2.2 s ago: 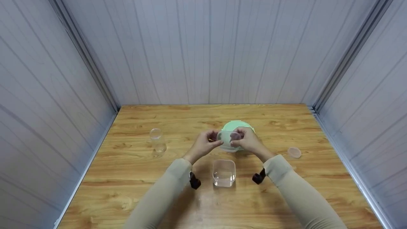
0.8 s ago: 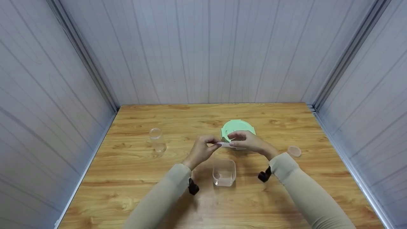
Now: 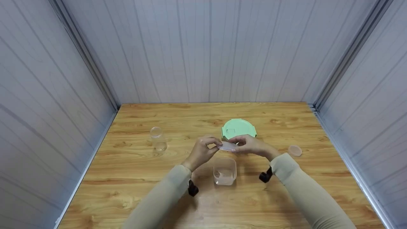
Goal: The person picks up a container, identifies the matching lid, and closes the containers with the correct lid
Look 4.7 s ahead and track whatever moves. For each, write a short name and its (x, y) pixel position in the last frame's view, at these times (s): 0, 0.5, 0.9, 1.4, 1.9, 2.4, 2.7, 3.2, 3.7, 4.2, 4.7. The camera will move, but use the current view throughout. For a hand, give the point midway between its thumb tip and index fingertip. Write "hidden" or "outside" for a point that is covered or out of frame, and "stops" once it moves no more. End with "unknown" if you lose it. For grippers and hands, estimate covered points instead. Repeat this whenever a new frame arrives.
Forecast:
translucent square lid: (228, 146) (228, 146) (228, 148) (226, 149) (226, 152) (226, 159) (225, 162) (224, 166) stops
left hand: (220, 145) (221, 144) (221, 146) (220, 148) (220, 151) (219, 158) (218, 160) (218, 165) stops
right hand: (228, 145) (228, 145) (228, 146) (227, 148) (228, 151) (228, 159) (228, 161) (226, 165) stops

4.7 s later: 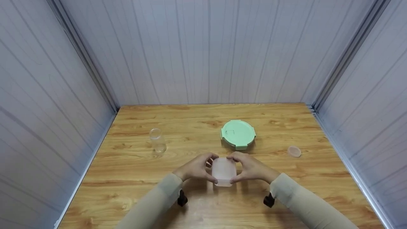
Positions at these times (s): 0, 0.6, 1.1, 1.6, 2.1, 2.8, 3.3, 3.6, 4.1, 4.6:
left hand: (217, 169) (217, 170) (220, 167) (220, 169) (220, 170) (217, 156) stops
right hand: (226, 169) (226, 169) (225, 167) (224, 169) (225, 169) (225, 155) (227, 158) stops

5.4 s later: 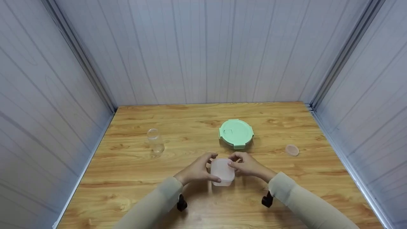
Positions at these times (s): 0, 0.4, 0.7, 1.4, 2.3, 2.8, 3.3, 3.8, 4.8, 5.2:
translucent square lid: (223, 169) (223, 169) (222, 169) (217, 158) (206, 139) (204, 135) (202, 136) stops
clear square plastic container: (223, 176) (223, 176) (222, 176) (217, 164) (206, 145) (204, 141) (202, 142) stops
left hand: (217, 165) (217, 168) (217, 168) (211, 157) (200, 140) (197, 135) (196, 136) (196, 138) (192, 139) (190, 142)
right hand: (226, 161) (228, 165) (228, 165) (222, 155) (213, 139) (209, 136) stops

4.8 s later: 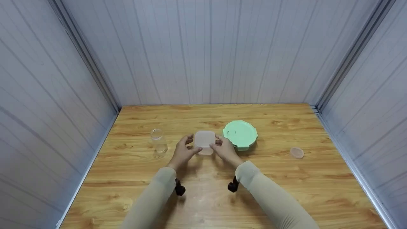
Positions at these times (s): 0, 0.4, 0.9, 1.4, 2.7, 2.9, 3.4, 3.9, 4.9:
left hand: (196, 140) (193, 143) (188, 148) (179, 149) (153, 147) (151, 146) (153, 142) (155, 139) (158, 137)

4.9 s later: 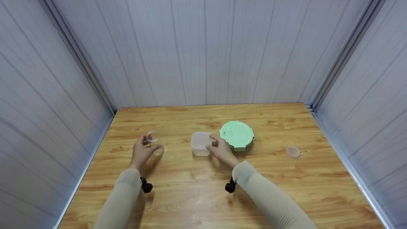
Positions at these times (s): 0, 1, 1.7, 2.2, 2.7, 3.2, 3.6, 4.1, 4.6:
tall clear cylindrical jar: (155, 143) (159, 145) (164, 149) (168, 151) (176, 154) (183, 156) (189, 156) (199, 157) (208, 160)
left hand: (154, 139) (157, 141) (162, 145) (167, 147) (174, 149) (182, 151) (189, 152) (198, 154) (208, 156)
right hand: (206, 139) (206, 139) (206, 139) (208, 140) (210, 142) (213, 143) (217, 143) (223, 144) (230, 144)

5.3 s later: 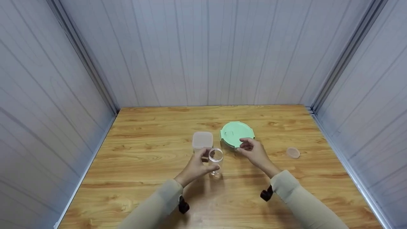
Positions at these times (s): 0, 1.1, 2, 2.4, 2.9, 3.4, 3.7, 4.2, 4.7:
tall clear cylindrical jar: (216, 163) (224, 164) (225, 168) stops
left hand: (216, 158) (224, 160) (225, 163) stops
right hand: (237, 143) (256, 142) (267, 140) (272, 140) (278, 140) (283, 141) (285, 143) (288, 148) (291, 149)

